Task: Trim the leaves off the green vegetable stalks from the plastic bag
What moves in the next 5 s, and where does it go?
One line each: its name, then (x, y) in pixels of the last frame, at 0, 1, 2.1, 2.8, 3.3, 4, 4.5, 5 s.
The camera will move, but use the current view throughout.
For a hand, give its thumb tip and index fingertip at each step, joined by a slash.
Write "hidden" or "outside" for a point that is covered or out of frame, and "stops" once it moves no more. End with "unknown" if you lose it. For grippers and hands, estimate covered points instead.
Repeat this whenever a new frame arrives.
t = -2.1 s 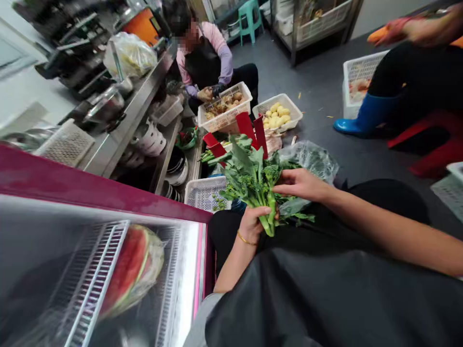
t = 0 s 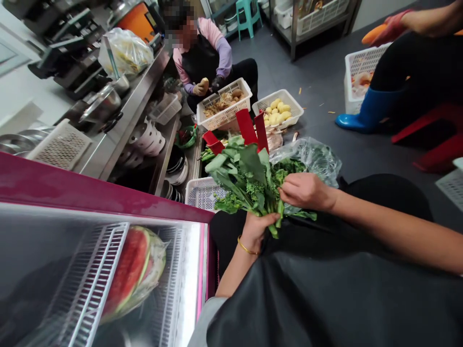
bunch of leafy green vegetable stalks: (252, 185) (273, 178) (253, 185) (244, 184) (242, 185) (247, 187) (241, 185) (248, 187)
left hand: (279, 214)/(271, 205) (293, 206)/(294, 198) (267, 206)/(268, 196) (264, 202)/(266, 201) (267, 197)/(265, 195) (265, 203)/(266, 201) (271, 203)/(261, 199) (274, 208)/(271, 204)
right hand: (281, 192)/(294, 199) (329, 166)/(320, 174) (277, 183)/(284, 186) (277, 195)/(276, 199) (265, 186)/(268, 190) (265, 179)/(268, 181) (270, 177)/(278, 183) (278, 178)/(274, 177)

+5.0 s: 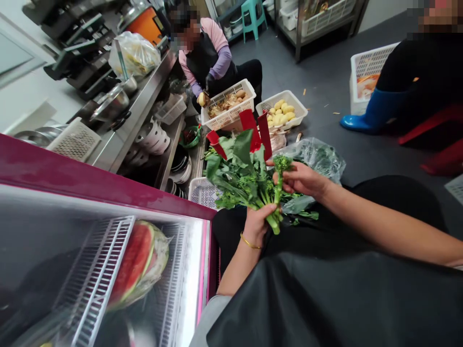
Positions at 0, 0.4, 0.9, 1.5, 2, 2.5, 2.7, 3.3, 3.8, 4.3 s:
bunch of leafy green vegetable stalks: (250, 183) (259, 184) (260, 190) (248, 184) (272, 178) (280, 173) (268, 176) (256, 181) stops
left hand: (275, 204)/(272, 201) (271, 208)/(277, 203) (272, 210)/(277, 206) (279, 208)/(272, 200) (293, 206)/(287, 200) (304, 195)/(299, 196) (303, 206)/(293, 198) (281, 199)/(275, 193) (285, 202)/(273, 191) (283, 204)/(270, 192)
right hand: (279, 174)/(275, 174) (277, 183)/(279, 182) (273, 177)/(281, 182) (277, 177)/(288, 186) (295, 196)/(296, 197) (364, 169)/(356, 176) (275, 196)/(286, 199) (279, 187)/(283, 189) (277, 180)/(282, 187) (279, 181)/(286, 187)

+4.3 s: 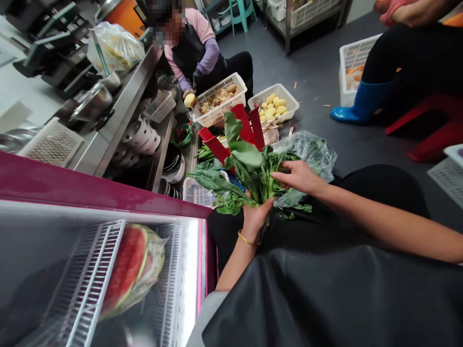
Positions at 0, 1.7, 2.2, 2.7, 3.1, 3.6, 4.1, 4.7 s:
bunch of leafy green vegetable stalks: (246, 177) (241, 182) (244, 183) (242, 182) (249, 182) (250, 185) (253, 184) (256, 182)
left hand: (277, 201)/(264, 189) (262, 196)/(263, 193) (277, 201)/(271, 197) (277, 201)/(265, 193) (276, 201)/(270, 193) (274, 203)/(270, 199) unknown

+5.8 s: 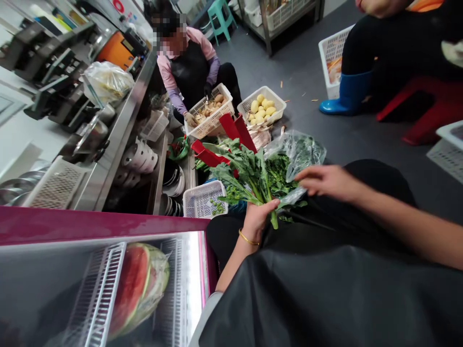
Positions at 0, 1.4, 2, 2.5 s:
bunch of leafy green vegetable stalks: (253, 180) (228, 195) (241, 197) (227, 192)
left hand: (282, 201)/(273, 195) (264, 212)/(256, 205) (257, 223)/(261, 216) (255, 210)/(251, 203)

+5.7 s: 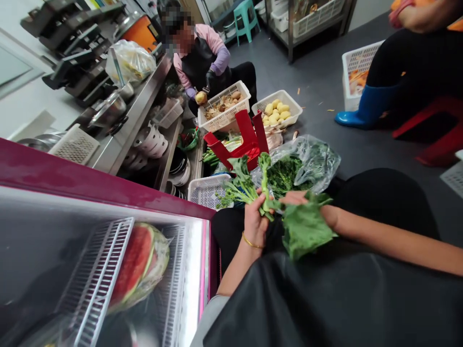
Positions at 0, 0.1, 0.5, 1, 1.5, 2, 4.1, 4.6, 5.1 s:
bunch of leafy green vegetable stalks: (249, 187) (248, 189) (263, 190) (252, 192) (249, 192) (245, 189) (242, 195) (233, 183) (284, 171)
left hand: (268, 197)/(267, 193) (263, 198)/(263, 193) (269, 206)/(278, 206) (266, 202)/(266, 195) (263, 201)/(264, 199) (256, 204)/(262, 200) (258, 201)/(256, 196) (260, 195)/(260, 190) (295, 200)/(301, 193)

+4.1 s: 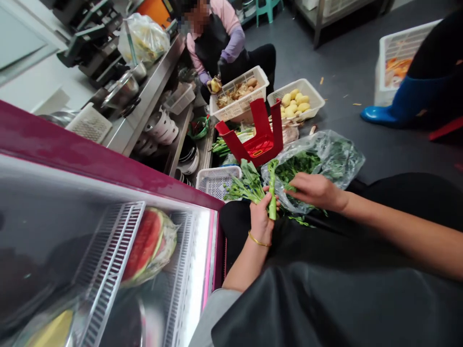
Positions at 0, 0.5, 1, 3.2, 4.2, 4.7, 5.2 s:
bunch of leafy green vegetable stalks: (255, 187) (246, 174) (305, 165) (251, 177) (262, 181) (272, 182) (298, 173)
left hand: (272, 194)/(269, 189) (276, 189)/(274, 183) (315, 197)/(321, 190) (271, 190)/(268, 190) (283, 193)/(280, 193) (296, 197)/(294, 198) (294, 188)/(299, 199)
right hand: (287, 185)/(294, 187) (276, 180)/(273, 181) (380, 158)/(367, 170) (322, 216)/(343, 217) (289, 201)/(296, 207) (318, 177)/(316, 185) (315, 177)/(312, 179)

